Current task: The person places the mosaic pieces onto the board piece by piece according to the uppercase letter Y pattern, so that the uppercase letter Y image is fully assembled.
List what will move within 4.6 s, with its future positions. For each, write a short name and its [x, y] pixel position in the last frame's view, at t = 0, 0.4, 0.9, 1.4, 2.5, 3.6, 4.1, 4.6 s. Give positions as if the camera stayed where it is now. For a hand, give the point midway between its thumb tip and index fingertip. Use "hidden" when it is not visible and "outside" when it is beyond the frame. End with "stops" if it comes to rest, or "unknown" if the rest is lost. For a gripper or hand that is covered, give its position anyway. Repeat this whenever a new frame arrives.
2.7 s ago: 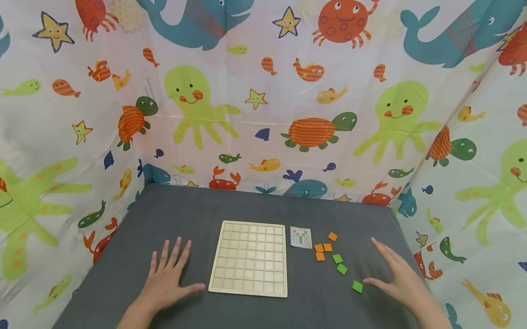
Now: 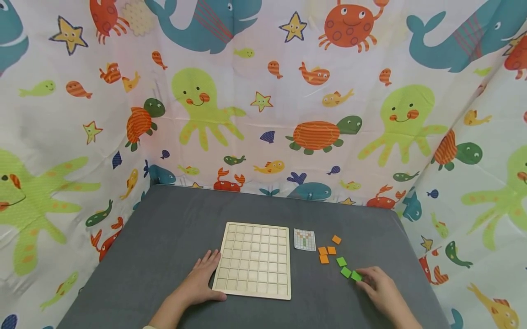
green square mosaic tile: [356, 276] [349, 271] [340, 264] [329, 262] [309, 258] [287, 263] [280, 263] [271, 263]
right hand: [356, 276] [349, 270] [340, 263] [330, 262] [310, 258] [289, 262] [282, 262] [272, 262]

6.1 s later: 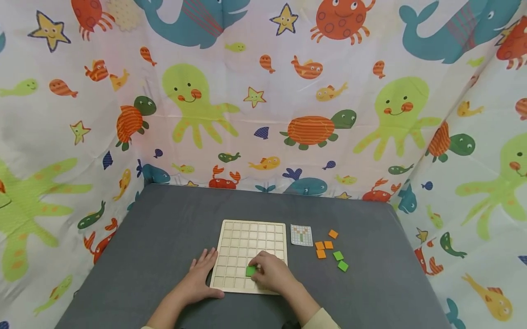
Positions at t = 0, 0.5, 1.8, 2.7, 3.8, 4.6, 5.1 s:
right hand: [253, 270] [252, 271] [268, 259] [283, 254] [303, 252] [319, 251] [331, 254]

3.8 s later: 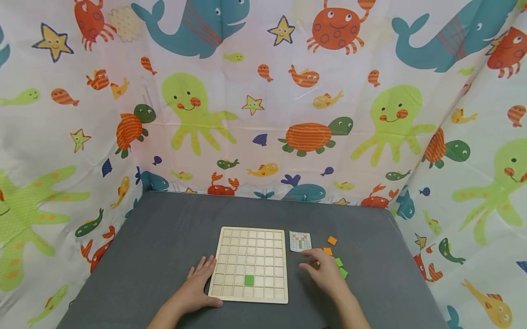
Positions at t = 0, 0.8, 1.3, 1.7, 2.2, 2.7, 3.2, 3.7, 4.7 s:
green square mosaic tile: [343, 272] [343, 272] [343, 272] [343, 272] [343, 272] [342, 271] [340, 266] [331, 263] [311, 259]
right hand: [302, 258] [318, 257] [330, 260] [342, 262] [345, 269] [343, 271] [341, 266] [331, 262] [312, 258]

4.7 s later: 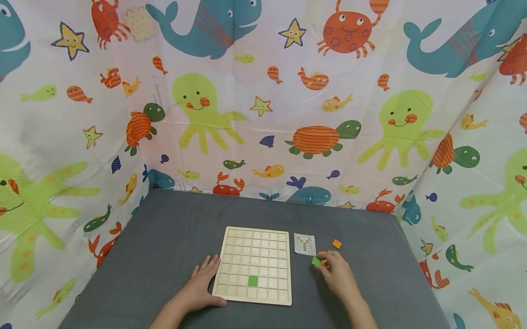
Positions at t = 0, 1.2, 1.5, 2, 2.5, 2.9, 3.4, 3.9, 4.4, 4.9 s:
green square mosaic tile: [316, 261] [287, 257] [282, 258] [272, 258] [264, 259] [259, 262] [255, 268] stops
right hand: [316, 260] [287, 256] [282, 256] [273, 257] [265, 259] [259, 260] [255, 266] [256, 268] [256, 267] [258, 260]

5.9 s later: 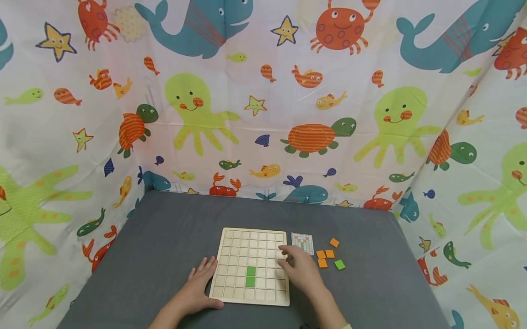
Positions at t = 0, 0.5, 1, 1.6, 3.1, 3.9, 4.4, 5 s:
green square mosaic tile: [339, 264] [339, 264] [339, 264] [339, 264] [339, 264] [339, 263] [331, 254] [316, 253]
right hand: [280, 253] [290, 254] [301, 253] [318, 252] [340, 262] [340, 262] [331, 255] [317, 253]

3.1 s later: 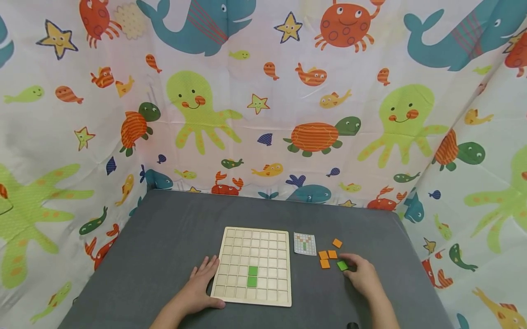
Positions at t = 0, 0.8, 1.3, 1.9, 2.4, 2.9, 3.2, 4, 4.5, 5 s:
green square mosaic tile: [342, 266] [342, 264] [334, 256] [319, 254] [309, 254] [298, 254] [294, 252] [279, 254] [270, 254] [263, 255]
right hand: [343, 263] [342, 263] [334, 256] [319, 253] [309, 252] [299, 253] [295, 252] [281, 252] [272, 252] [266, 254]

